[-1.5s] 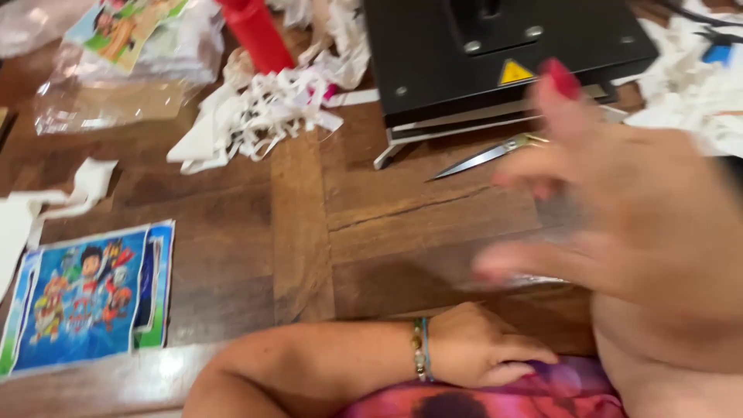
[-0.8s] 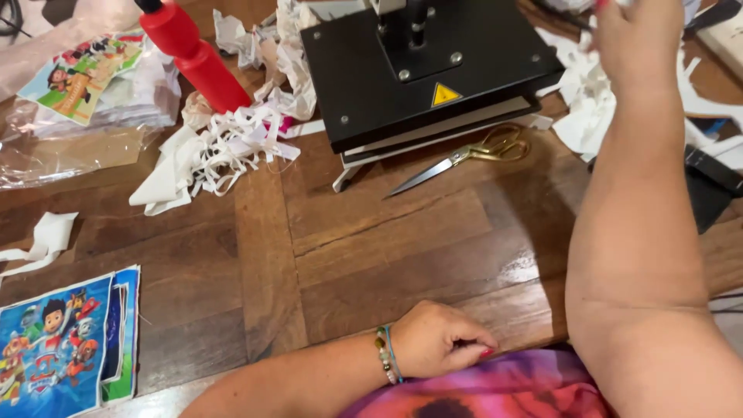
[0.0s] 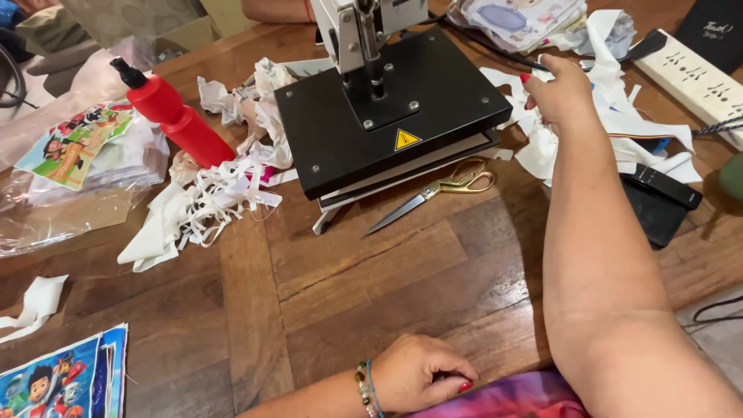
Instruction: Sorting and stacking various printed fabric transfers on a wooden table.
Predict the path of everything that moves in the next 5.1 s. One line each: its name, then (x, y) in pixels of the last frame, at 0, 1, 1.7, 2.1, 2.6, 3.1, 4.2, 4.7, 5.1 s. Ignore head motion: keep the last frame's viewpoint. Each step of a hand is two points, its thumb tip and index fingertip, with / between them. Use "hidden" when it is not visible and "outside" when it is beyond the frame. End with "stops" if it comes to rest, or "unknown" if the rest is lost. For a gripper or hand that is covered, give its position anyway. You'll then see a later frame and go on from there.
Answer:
pile of printed fabric transfers: (525, 21) (525, 21) (525, 21) (525, 21) (525, 21) (525, 21) (531, 38) (584, 30) (504, 166)
Cocomelon fabric print: (517, 14) (517, 14) hidden hidden hidden hidden (518, 14) outside (499, 164)
left hand: (468, 383)/(474, 382) (464, 385)/(474, 385) (466, 384)/(474, 383) (466, 384)/(475, 383) (467, 384)/(474, 381) (469, 382)/(476, 379) (475, 387)/(481, 388) (469, 382)/(480, 371) (372, 272)/(434, 275)
right hand: (530, 83)/(544, 55) (528, 81)/(547, 61) (532, 87)/(553, 72) (553, 61)/(550, 75) (576, 48)/(547, 68) (625, 40)/(572, 52) (554, 44)/(558, 34) (614, 39)/(639, 16) unknown

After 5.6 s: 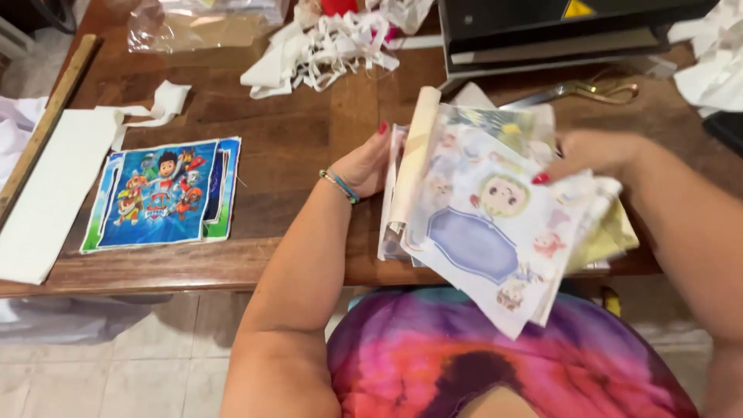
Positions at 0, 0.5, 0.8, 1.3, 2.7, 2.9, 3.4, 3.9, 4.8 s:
pile of printed fabric transfers: (502, 200) (482, 208) (506, 227) (506, 227) (506, 227) (506, 227) (506, 227) (506, 227) (443, 186)
Cocomelon fabric print: (499, 221) (492, 220) (492, 220) (489, 209) (500, 177) (495, 176) (500, 153) (386, 177) (298, 218)
Lilo and Stitch fabric print: (488, 122) (446, 154) stops
left hand: (391, 124)/(429, 128) (392, 200)/(356, 156) (416, 231)/(421, 203) (547, 269)/(568, 221) (440, 129)/(441, 139) (421, 115)/(437, 134) (403, 105)/(421, 127) (327, 242)/(298, 210) (324, 283)/(336, 261)
right hand: (542, 185)/(528, 166) (539, 127)/(513, 112) (565, 127)/(561, 116) (549, 160)/(558, 147) (550, 156)/(545, 143) (553, 158)/(548, 153) (570, 221)/(567, 171) (450, 111)/(442, 72) (404, 302)/(402, 292)

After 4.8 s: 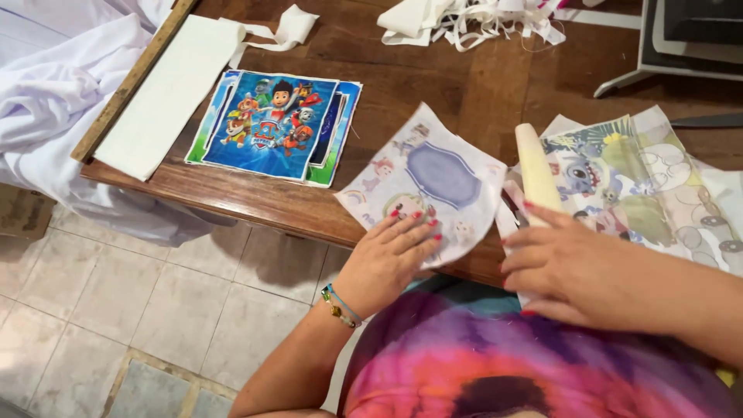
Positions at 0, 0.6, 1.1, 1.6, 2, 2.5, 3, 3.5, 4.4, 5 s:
pile of printed fabric transfers: (627, 197) (640, 210) (619, 221) stops
Cocomelon fabric print: (424, 186) (420, 167) stops
Lilo and Stitch fabric print: (592, 180) (592, 180) (592, 180) (592, 180) (592, 180) (623, 205) (641, 212) (618, 194) (477, 132) (425, 171)
left hand: (420, 259)/(440, 241) (472, 260)/(465, 209) (505, 271)/(474, 201) (494, 285)/(471, 209) (495, 282)/(480, 218) (496, 280)/(483, 219) (577, 249)/(586, 227) (548, 181)/(564, 152) (416, 33)/(406, 51) (382, 117)/(373, 117)
right hand: (519, 310)/(513, 296) (520, 284)/(517, 233) unknown

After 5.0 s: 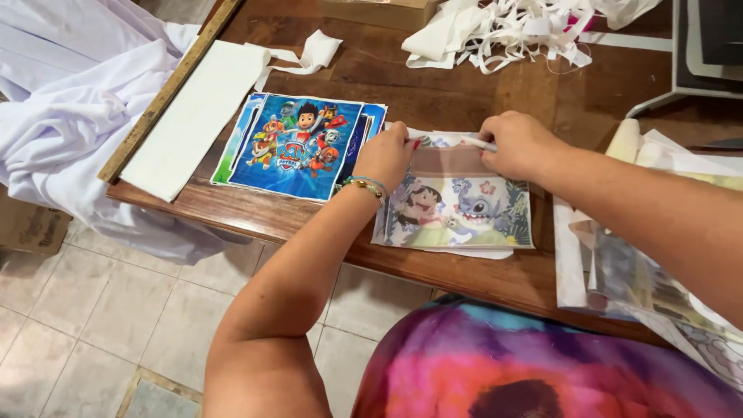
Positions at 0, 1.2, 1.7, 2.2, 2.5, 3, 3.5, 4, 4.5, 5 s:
left hand: (414, 142)/(404, 142) (399, 140)/(394, 137) (453, 175)/(460, 152) (461, 198)/(461, 154) (460, 194)/(462, 153) (456, 191)/(461, 154) (447, 243)/(459, 176) (403, 248)/(418, 162) (388, 227)/(407, 148) (461, 177)/(460, 170)
right hand: (483, 155)/(485, 140) (502, 146)/(506, 141) (502, 147)/(503, 140) (476, 181)/(472, 153) (469, 249)/(462, 210) (481, 237)/(472, 176) (494, 260)/(473, 166) stops

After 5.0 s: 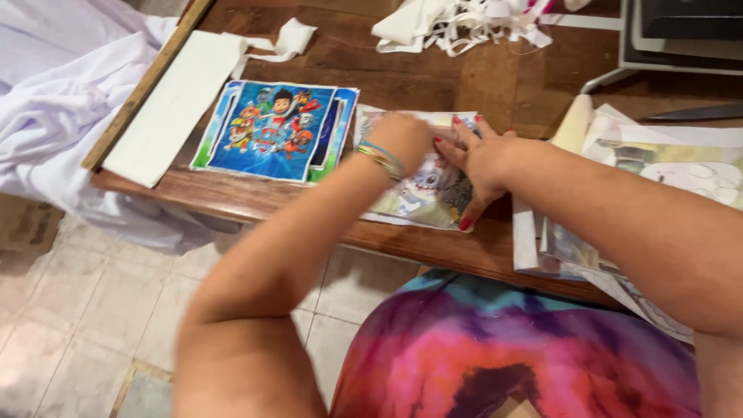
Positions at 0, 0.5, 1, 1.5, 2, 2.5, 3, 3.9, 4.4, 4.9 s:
Lilo and Stitch fabric print: (420, 174) (403, 166) stops
three bears fabric print: (668, 174) (668, 174) (668, 174) (668, 174) (668, 174) (631, 208) (630, 206) (645, 204) (687, 195) (545, 171)
left hand: (431, 159)/(430, 152) (436, 150)/(433, 120) (453, 164)/(441, 125) (455, 171)/(441, 125) (458, 168)/(438, 124) (468, 165)/(441, 127) (468, 164)/(442, 127) (463, 166)/(440, 124) (464, 167)/(445, 123) (468, 165)/(445, 126)
right hand: (460, 237)/(442, 147) (457, 231)/(443, 143) (626, 132)/(615, 88) (715, 175)/(730, 160) (598, 193)/(624, 144) (595, 182)/(618, 136) (592, 183)/(614, 142) (670, 133)/(682, 132) outside/(723, 65) unknown

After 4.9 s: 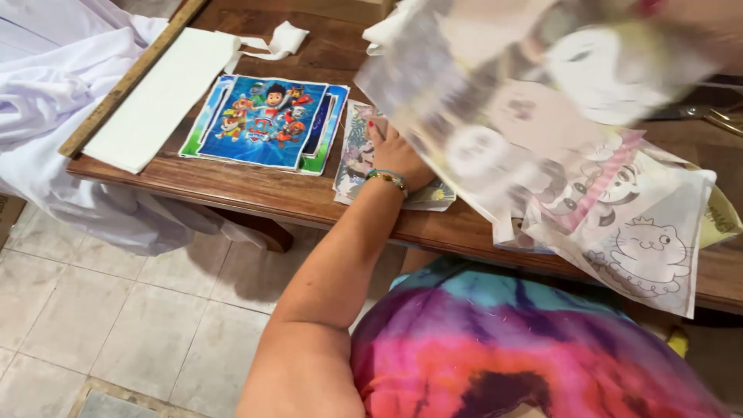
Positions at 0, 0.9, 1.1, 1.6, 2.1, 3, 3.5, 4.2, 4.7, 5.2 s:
three bears fabric print: (515, 157) (383, 141) (388, 135) (385, 138) (395, 153) (402, 153) stops
left hand: (450, 157)/(429, 124) (415, 110)/(405, 120) (400, 90)/(400, 112) (314, 67)/(354, 103) (349, 117)/(350, 113) (368, 113)/(363, 116) (367, 118)/(364, 91) (435, 148)/(430, 125) (437, 147)/(430, 123) (443, 151)/(430, 123)

